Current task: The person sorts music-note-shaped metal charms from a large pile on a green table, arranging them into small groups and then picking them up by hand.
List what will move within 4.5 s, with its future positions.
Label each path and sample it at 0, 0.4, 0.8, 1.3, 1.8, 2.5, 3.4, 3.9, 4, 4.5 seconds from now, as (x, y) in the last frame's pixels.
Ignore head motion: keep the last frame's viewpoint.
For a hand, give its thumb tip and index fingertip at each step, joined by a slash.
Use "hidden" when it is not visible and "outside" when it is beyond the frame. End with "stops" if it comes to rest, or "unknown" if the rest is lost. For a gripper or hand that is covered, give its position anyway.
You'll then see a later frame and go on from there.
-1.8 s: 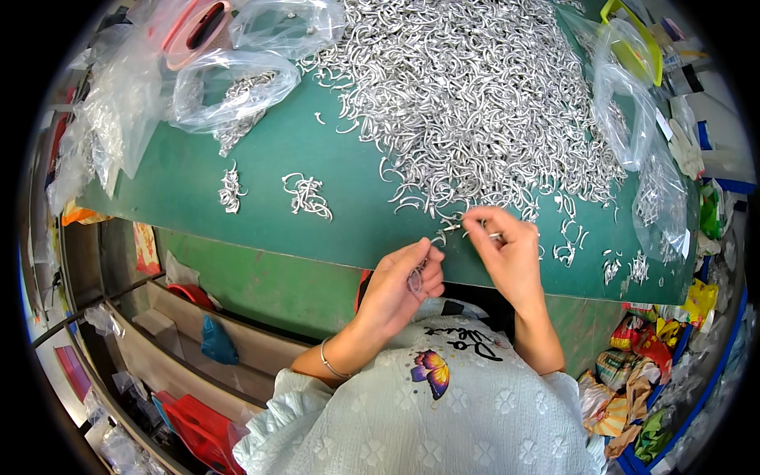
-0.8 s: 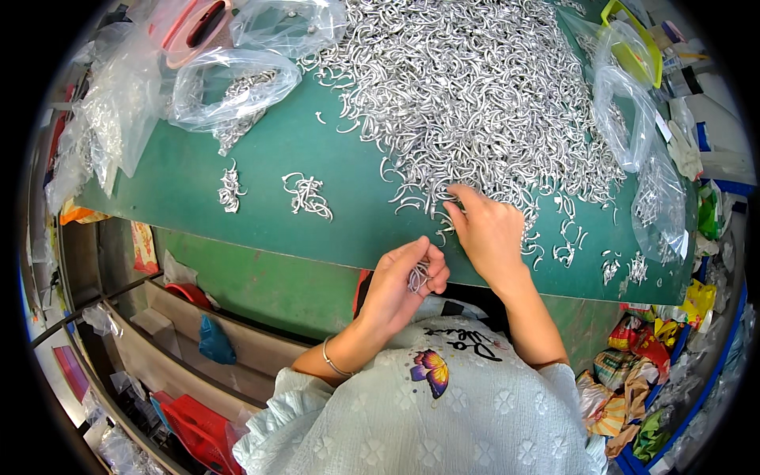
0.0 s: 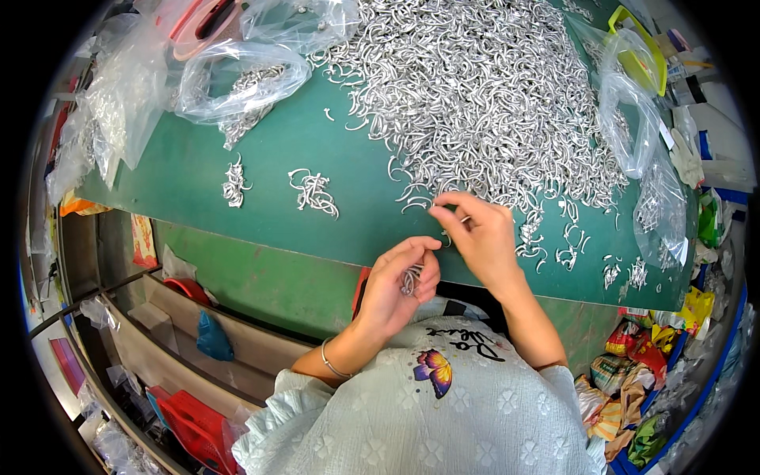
bunch of silver metal charms: (410, 279) (399, 281) (400, 280) (397, 275) (409, 270) (418, 265) (426, 259) (418, 261) (421, 263) (400, 274)
left hand: (415, 244)/(436, 246) (407, 251)/(420, 243) (408, 252)/(418, 244) (387, 243)/(413, 244) (403, 232)/(426, 235) (410, 233)/(439, 235) (419, 231)/(436, 237) (413, 232)/(426, 241) (416, 234)/(430, 242) (401, 248)/(422, 248)
right hand: (438, 209)/(437, 194) (434, 208)/(443, 202) (429, 209)/(435, 205) (439, 218)/(444, 208) (444, 203)/(449, 197) (464, 205)/(459, 207) (496, 140)/(479, 129) (442, 162)/(459, 149) (460, 167)/(472, 156) (508, 206)/(515, 205)

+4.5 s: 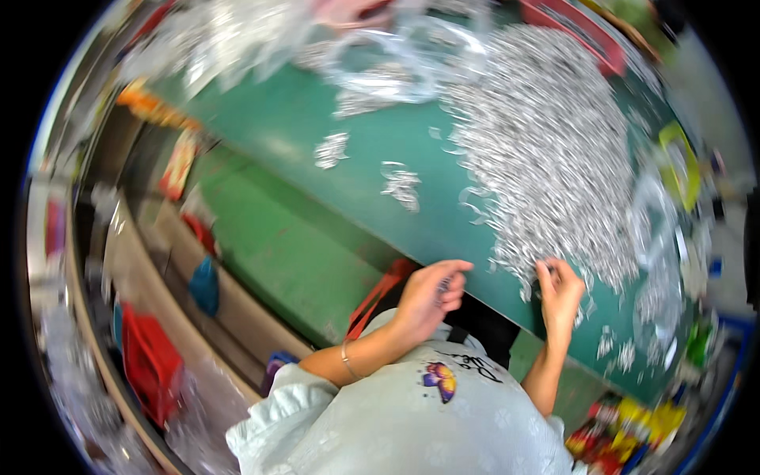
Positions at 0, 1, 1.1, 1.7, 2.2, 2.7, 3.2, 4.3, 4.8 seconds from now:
bunch of silver metal charms: (444, 284) (472, 305) (474, 307) (485, 301) (481, 303) (489, 300) (486, 303) (500, 300) (489, 303)
small bunch of silver metal charms: hidden hidden hidden (573, 303) (562, 296) (557, 309) hidden (550, 300) (566, 294)
left hand: (454, 263)/(469, 270) (492, 282)/(504, 286) (496, 286)/(507, 290) (500, 283)/(512, 289) (497, 284)/(508, 291) (503, 280)/(516, 287) (502, 285)/(513, 288) (512, 284)/(525, 283) (501, 289)/(514, 287)
right hand: (541, 265)/(546, 267) (527, 278)/(532, 272) (529, 281)/(534, 275) (594, 295)/(582, 283) (546, 278)/(548, 274) (536, 302)/(534, 291) (539, 275)/(542, 275) (529, 287)/(532, 284) (580, 279)/(570, 279)

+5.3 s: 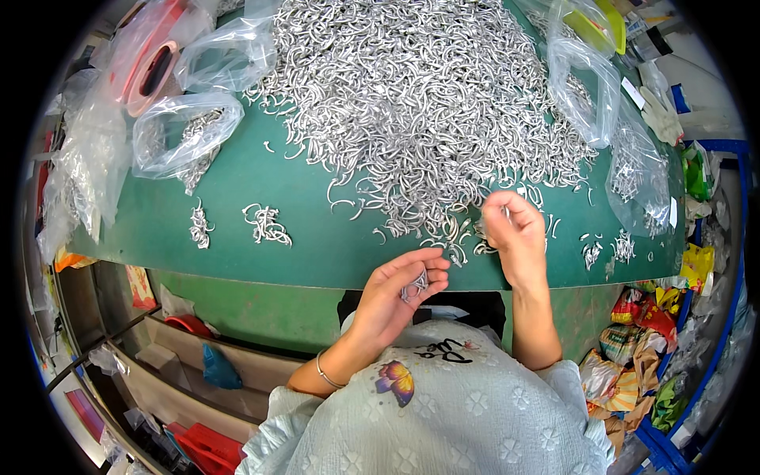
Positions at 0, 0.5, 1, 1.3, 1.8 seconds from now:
left hand: (421, 264)/(438, 251) (422, 263)/(442, 251) (412, 257)/(430, 249) (408, 250)/(422, 254) (440, 221)/(443, 212)
right hand: (484, 206)/(481, 209) (439, 201)/(444, 186) (462, 210)/(463, 197) (470, 200)/(472, 199) (489, 207)/(479, 208)

